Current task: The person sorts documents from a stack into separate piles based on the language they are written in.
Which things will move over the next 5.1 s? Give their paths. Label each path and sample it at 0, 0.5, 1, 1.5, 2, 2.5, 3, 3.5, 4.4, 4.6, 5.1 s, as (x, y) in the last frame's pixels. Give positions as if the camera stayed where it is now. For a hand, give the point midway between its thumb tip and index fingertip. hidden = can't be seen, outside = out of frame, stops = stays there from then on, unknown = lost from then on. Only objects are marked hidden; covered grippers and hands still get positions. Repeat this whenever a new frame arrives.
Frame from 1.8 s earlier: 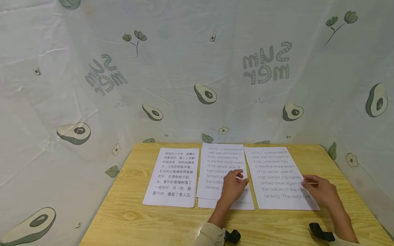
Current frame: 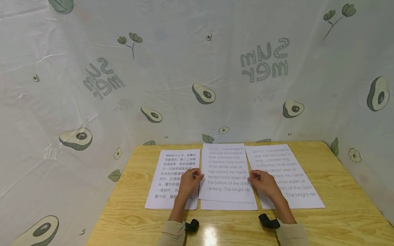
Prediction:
white sheet with English text: (225, 171) (225, 170) (225, 171) (227, 170) (227, 168) (227, 165) (227, 162) (228, 162) (253, 167) (260, 168) (276, 172)
left hand: (205, 172) (207, 174) (208, 172) (207, 172) (208, 171) (208, 169) (207, 168) (208, 168) (231, 175) (239, 176) (254, 177)
right hand: (253, 175) (251, 176) (249, 173) (252, 173) (252, 172) (254, 170) (255, 169) (256, 168) (283, 175) (292, 176) (310, 180)

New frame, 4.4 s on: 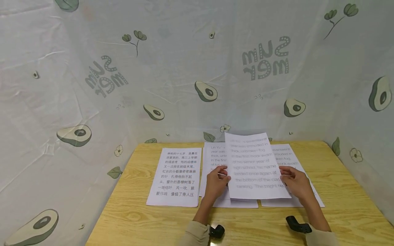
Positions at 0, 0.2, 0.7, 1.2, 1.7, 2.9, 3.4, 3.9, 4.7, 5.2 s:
white sheet with English text: (254, 165) (260, 166) (277, 169) (284, 170) (285, 173) stops
white sheet with English text: (217, 163) (217, 163) (217, 163) (217, 163) (217, 163) (217, 163) (217, 163) (217, 163) (224, 166) (225, 168)
left hand: (233, 173) (240, 173) (255, 174) (262, 174) (264, 177) (227, 169) (212, 169) (208, 170) stops
right hand: (284, 172) (293, 173) (310, 177) (317, 176) (319, 180) (279, 172) (260, 172) (253, 174) stops

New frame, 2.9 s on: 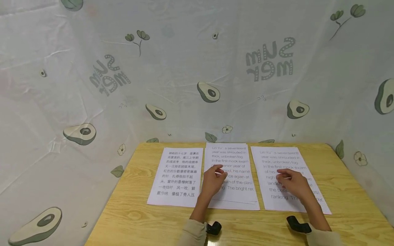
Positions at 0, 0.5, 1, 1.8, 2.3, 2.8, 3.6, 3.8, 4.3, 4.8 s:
left hand: (229, 169) (213, 169) (209, 171) stops
right hand: (281, 174) (262, 173) (255, 175) (253, 176) (252, 174) (254, 177) (253, 177) (253, 178) (251, 176) (254, 172)

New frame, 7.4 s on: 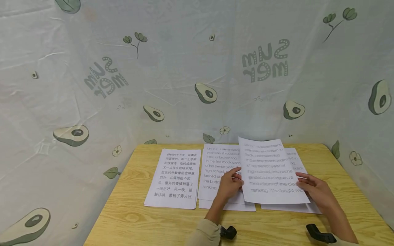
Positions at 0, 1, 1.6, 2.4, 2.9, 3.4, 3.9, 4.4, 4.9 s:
white sheet with English text: (268, 170) (282, 179) (282, 182) (277, 179) stops
white sheet with English text: (223, 172) (223, 172) (223, 172) (223, 172) (223, 172) (223, 172) (223, 172) (223, 172) (216, 179)
left hand: (246, 175) (262, 177) (260, 178) (228, 170) (213, 168) (207, 170) stops
right hand: (300, 177) (317, 181) (316, 182) (299, 175) (275, 173) (257, 175) (254, 176) (253, 177) (251, 177)

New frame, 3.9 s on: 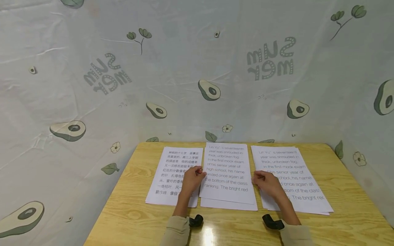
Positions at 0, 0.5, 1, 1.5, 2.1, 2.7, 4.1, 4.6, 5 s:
white sheet with English text: (227, 171) (227, 171) (227, 171) (227, 171) (227, 171) (228, 167) (258, 168) (273, 171) (283, 174)
left hand: (208, 171) (209, 171) (210, 171) (211, 169) (212, 169) (208, 167) (236, 172) (251, 174) (260, 176)
right hand: (257, 175) (255, 176) (254, 177) (252, 175) (253, 174) (255, 173) (288, 175) (306, 177) (316, 178)

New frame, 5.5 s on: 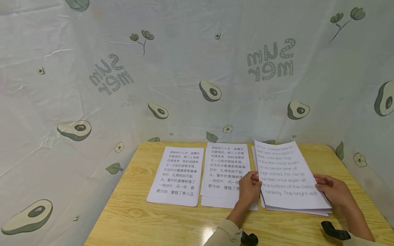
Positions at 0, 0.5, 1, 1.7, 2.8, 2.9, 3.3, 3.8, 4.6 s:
left hand: (264, 177) (264, 177) (257, 172) (217, 166) (206, 169) (207, 170) (207, 172) stops
right hand: (319, 179) (319, 182) (319, 179) (284, 173) (258, 174) (257, 174) (254, 176) (253, 177) (252, 174)

